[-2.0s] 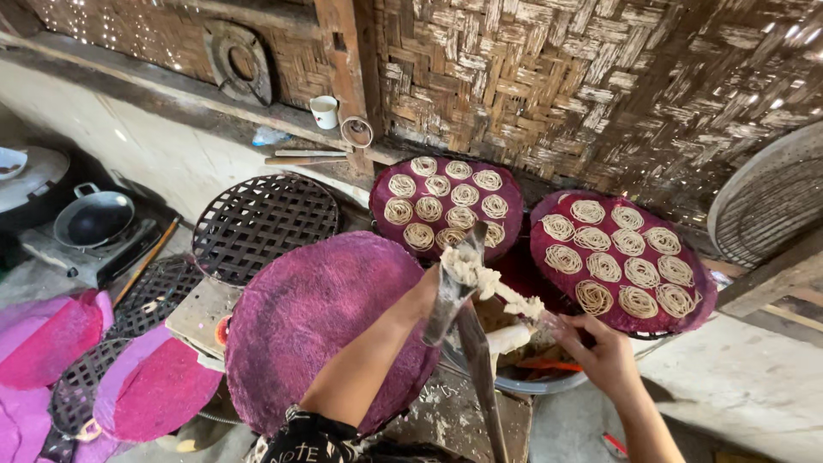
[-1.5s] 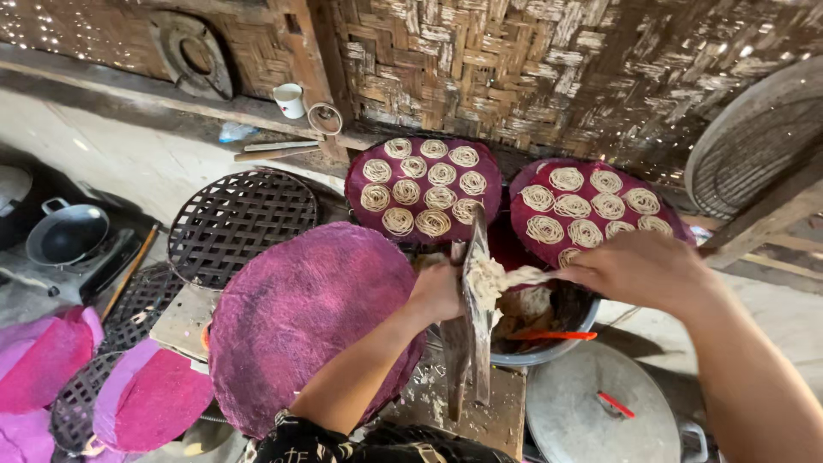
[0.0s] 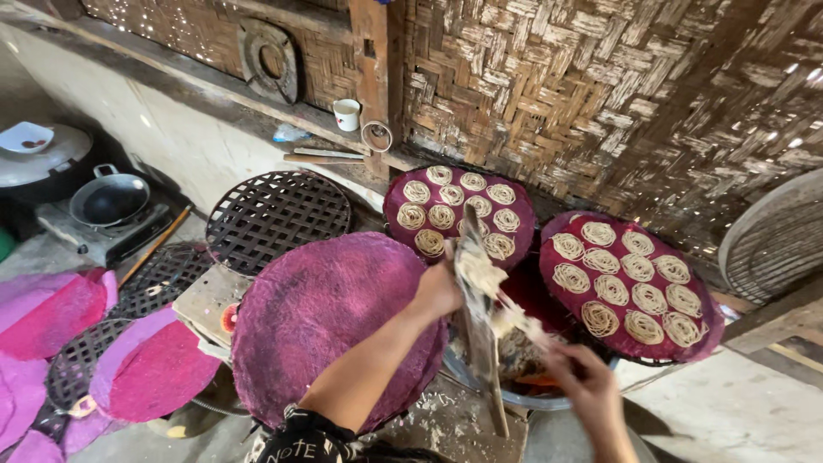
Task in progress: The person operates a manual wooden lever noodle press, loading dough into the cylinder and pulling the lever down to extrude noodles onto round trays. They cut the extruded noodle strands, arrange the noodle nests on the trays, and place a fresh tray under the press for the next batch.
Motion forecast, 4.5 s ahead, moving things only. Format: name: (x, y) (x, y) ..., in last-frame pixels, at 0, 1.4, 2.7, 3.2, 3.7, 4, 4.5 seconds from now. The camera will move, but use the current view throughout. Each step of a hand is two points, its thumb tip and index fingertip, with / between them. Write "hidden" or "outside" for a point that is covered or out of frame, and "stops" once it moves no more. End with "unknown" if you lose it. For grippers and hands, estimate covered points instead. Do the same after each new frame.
wooden noodle press half with metal cylinder: (473, 277) (434, 278) (375, 268) (417, 310) (494, 370) (450, 328) (259, 269)
wooden press lever with white plunger: (486, 354) (462, 363) (418, 386) (479, 297) (490, 285) (467, 269) (391, 348)
dough-covered spatula: (525, 324) (521, 326) (486, 409) (502, 353) (502, 357) (521, 350) hidden
left hand: (480, 286)/(473, 272) (459, 286)/(472, 275) (376, 299)/(385, 290) (427, 307)/(443, 287) (480, 359)/(486, 334) (452, 355)/(449, 316) (300, 308)/(296, 269)
right hand: (553, 353)/(556, 342) (544, 357)/(547, 344) (530, 429)/(530, 407) (522, 404)/(518, 395) (515, 407)/(512, 398) (541, 404)/(544, 393) (513, 339)/(425, 347)

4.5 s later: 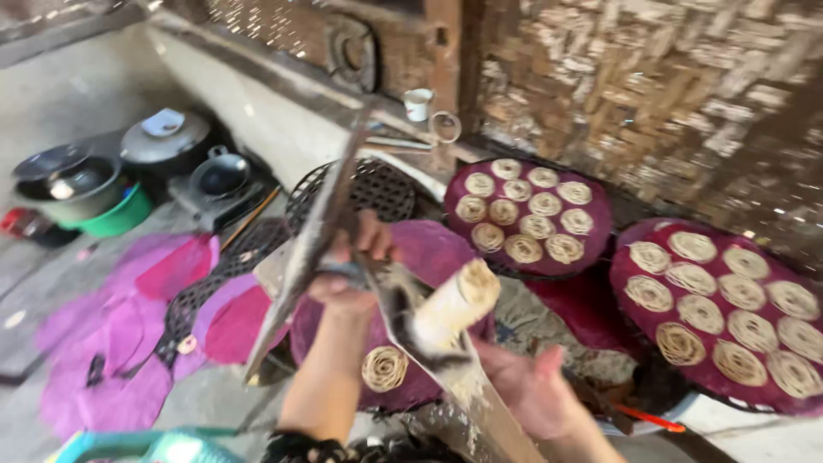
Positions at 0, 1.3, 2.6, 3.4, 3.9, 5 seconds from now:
wooden noodle press half with metal cylinder: (312, 244) (376, 302) (376, 344) (390, 338) (355, 302) (356, 317)
wooden press lever with white plunger: (431, 337) (426, 286) (413, 323) (424, 320) (375, 284) (387, 309)
left hand: (345, 285)/(345, 248) (392, 330)/(395, 284) (254, 234)/(279, 241) (294, 239)/(313, 248) (257, 207)/(285, 190) (264, 230)/(287, 219)
right hand: (565, 349)/(469, 343) (445, 368)/(449, 294) (507, 393)/(493, 371) (503, 381)/(492, 375) (434, 322)/(440, 348) (445, 354)/(455, 362)

